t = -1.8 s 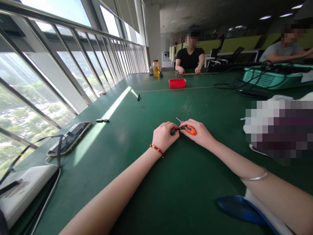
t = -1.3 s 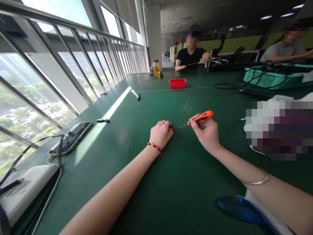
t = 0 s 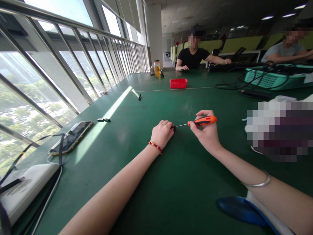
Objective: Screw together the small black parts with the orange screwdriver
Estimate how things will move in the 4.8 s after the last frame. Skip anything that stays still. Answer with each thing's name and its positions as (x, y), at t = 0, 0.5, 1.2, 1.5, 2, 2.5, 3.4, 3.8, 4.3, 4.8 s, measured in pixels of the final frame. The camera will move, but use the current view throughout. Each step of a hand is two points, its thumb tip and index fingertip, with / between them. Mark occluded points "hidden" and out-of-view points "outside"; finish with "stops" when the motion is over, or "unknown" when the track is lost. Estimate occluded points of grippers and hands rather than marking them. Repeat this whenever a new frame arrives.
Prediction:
orange and black screwdriver: (198, 122) (197, 122) (198, 128) (197, 121) (196, 120) (197, 125) (193, 126) (188, 127) (188, 128) (192, 125)
left hand: (172, 129)/(172, 129) (172, 129)/(173, 129) (172, 129)/(173, 129) (172, 129)/(173, 129) (172, 129)/(173, 129) (172, 128)/(172, 129) (171, 126)/(171, 126) (178, 129)/(178, 129) (178, 131)/(178, 130) (173, 131)/(173, 131)
right hand: (190, 123)/(196, 117) (189, 124)/(197, 117) (189, 123)/(195, 118) (189, 125)/(196, 117) (189, 125)/(196, 116) (188, 126)/(195, 116) (185, 126)/(185, 127) (182, 131)/(181, 128) (183, 131)/(182, 129) (187, 127)/(184, 126)

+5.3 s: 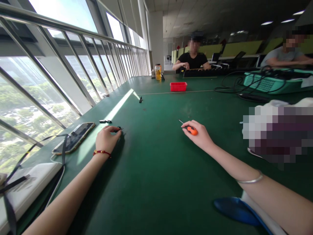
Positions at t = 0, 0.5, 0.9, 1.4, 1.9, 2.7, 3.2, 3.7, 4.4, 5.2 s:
orange and black screwdriver: (189, 129) (189, 129) (188, 128) (189, 129) (188, 128) (188, 129) (188, 124) (197, 122) stops
small black plastic part: (117, 130) (112, 132) (112, 132) (113, 132) (113, 132) (114, 132) (133, 133) (173, 131) (173, 131) (175, 133)
left hand: (122, 132)/(121, 131) (112, 131)/(111, 132) (114, 131)/(112, 132) (116, 132)/(112, 133) (116, 132)/(112, 133) (115, 132)/(113, 133) (135, 133)/(134, 134) (175, 132)/(176, 130) (175, 133)/(176, 132) (175, 135)/(177, 134)
right hand: (184, 130)/(182, 129) (185, 131)/(182, 130) (185, 131)/(182, 130) (184, 131)/(182, 130) (184, 131)/(182, 130) (184, 131)/(182, 130) (183, 128)/(181, 126) (190, 123)/(190, 126) (191, 122)/(192, 125) (191, 126)/(195, 123)

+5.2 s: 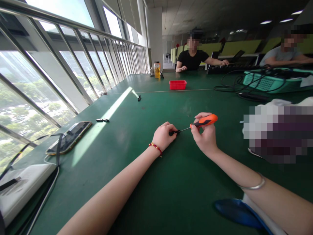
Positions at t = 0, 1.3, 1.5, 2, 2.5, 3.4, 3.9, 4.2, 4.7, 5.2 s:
orange and black screwdriver: (200, 123) (199, 124) (198, 122) (198, 122) (197, 125) (199, 127) (199, 125) (199, 131) stops
right hand: (191, 126)/(196, 122) (189, 124)/(193, 126) (190, 127)/(196, 121) (189, 125)/(195, 119) (188, 126)/(194, 118) (188, 125)/(194, 120) (188, 126)/(196, 117) (188, 126)/(191, 127) stops

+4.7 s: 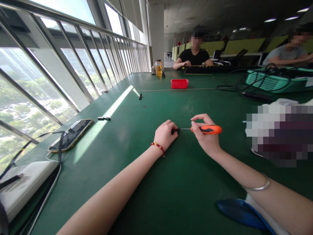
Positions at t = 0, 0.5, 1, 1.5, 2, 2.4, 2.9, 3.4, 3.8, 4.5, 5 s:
orange and black screwdriver: (202, 130) (202, 130) (201, 127) (197, 130) (198, 129) (198, 128) (198, 132) (189, 114) (183, 108) stops
right hand: (192, 124)/(193, 124) (189, 124)/(192, 125) (194, 125)/(194, 128) (189, 128)/(190, 131) (189, 128)/(194, 120) (187, 129)/(195, 117) (187, 130)/(194, 131) (181, 113)/(186, 118) (180, 101)/(183, 99) (179, 100)/(185, 105) (180, 103)/(181, 102)

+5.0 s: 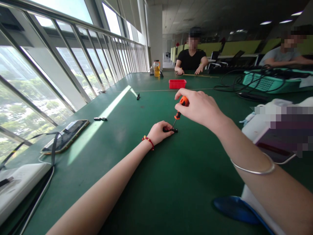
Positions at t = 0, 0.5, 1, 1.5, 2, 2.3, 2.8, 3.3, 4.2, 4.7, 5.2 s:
orange and black screwdriver: (180, 111) (181, 110) (180, 111) (180, 110) (180, 112) (179, 112) (179, 112) (178, 112) (185, 110) stops
right hand: (177, 104)/(177, 102) (175, 103)/(180, 104) (176, 106)/(178, 104) (176, 105)/(179, 99) (176, 104)/(179, 106) (173, 107)/(178, 108) (173, 104)/(179, 106) (172, 108)/(176, 101) (182, 104)/(185, 107) (183, 104)/(185, 108) (184, 100)/(185, 100)

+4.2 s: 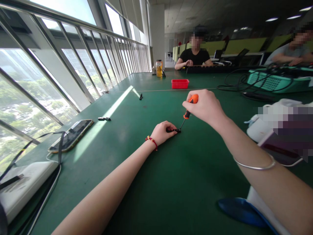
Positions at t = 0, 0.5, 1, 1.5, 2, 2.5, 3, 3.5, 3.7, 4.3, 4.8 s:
right hand: (186, 104)/(188, 107) (187, 104)/(189, 108) (188, 100)/(189, 100) (187, 98)/(190, 104) (186, 102)/(189, 106) (185, 102)/(189, 105) (186, 102)/(190, 107) (187, 104)/(189, 104) (188, 103)/(190, 105) (185, 101)/(190, 107) (187, 104)/(189, 103)

